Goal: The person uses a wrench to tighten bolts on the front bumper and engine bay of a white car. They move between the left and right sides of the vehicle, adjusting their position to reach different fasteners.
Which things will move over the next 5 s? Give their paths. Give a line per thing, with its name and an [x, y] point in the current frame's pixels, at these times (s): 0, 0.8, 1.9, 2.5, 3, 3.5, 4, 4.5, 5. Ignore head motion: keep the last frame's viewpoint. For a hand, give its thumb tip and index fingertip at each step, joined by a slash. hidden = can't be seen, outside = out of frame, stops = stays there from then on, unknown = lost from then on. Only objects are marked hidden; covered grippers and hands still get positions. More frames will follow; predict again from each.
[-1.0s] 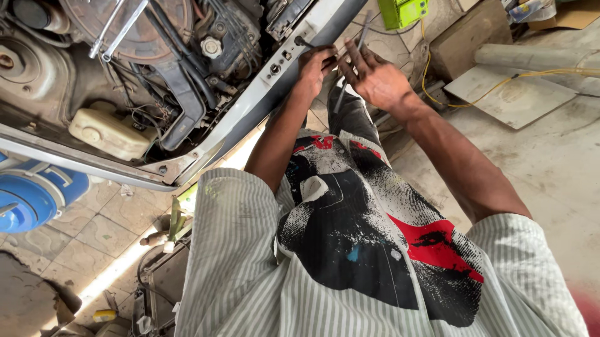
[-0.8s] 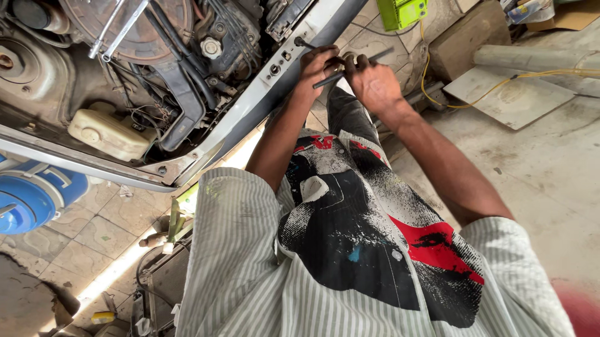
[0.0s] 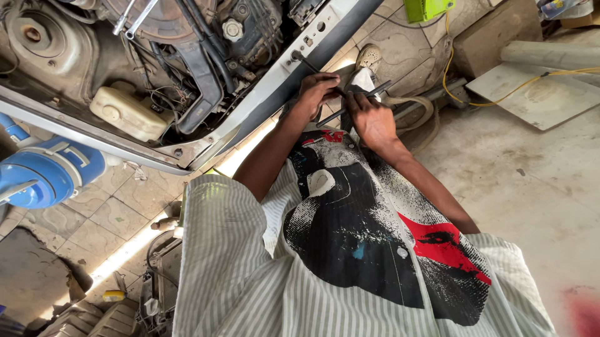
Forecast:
black T-handle socket wrench: [337, 89] [337, 75] [324, 72] [328, 67] [331, 69] [334, 68] stops
left hand: [341, 79]/[341, 74] [338, 57]/[338, 53] [327, 52]/[327, 45] [329, 48]/[332, 45] [336, 51]/[333, 45] [337, 50]/[336, 43] [341, 53]/[338, 48] stops
right hand: [359, 109]/[350, 90] [358, 90]/[369, 57] [328, 86]/[337, 66] [337, 83]/[352, 58] [363, 94]/[362, 57] [354, 87]/[353, 58] [353, 91]/[355, 67] [350, 85]/[360, 70] [347, 84]/[362, 68]

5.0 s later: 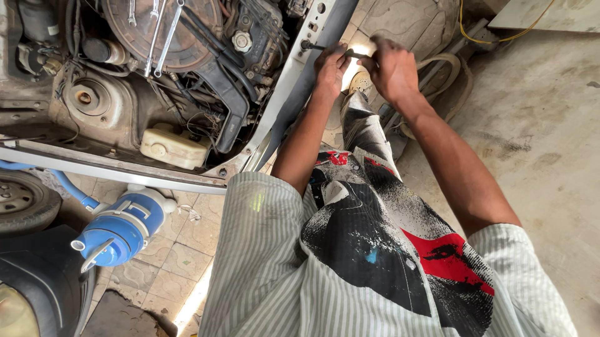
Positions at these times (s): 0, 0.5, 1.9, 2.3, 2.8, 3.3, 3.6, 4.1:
black T-handle socket wrench: [349, 53] [348, 52] [350, 50] [348, 51] [351, 52] [354, 53] [356, 54] [351, 75]
left hand: [349, 36]/[342, 32] [347, 33]/[343, 30] [350, 33]/[347, 32] [352, 32]/[348, 32] [351, 37]/[349, 36] [351, 35]/[349, 32] [352, 34]/[349, 33] [352, 63]/[351, 60]
right hand: [364, 60]/[374, 39] [360, 61]/[373, 39] [383, 54]/[375, 27] [371, 60]/[372, 51] [381, 67]/[367, 43] [387, 58]/[372, 31] [374, 60]/[379, 51] [423, 54]/[423, 56]

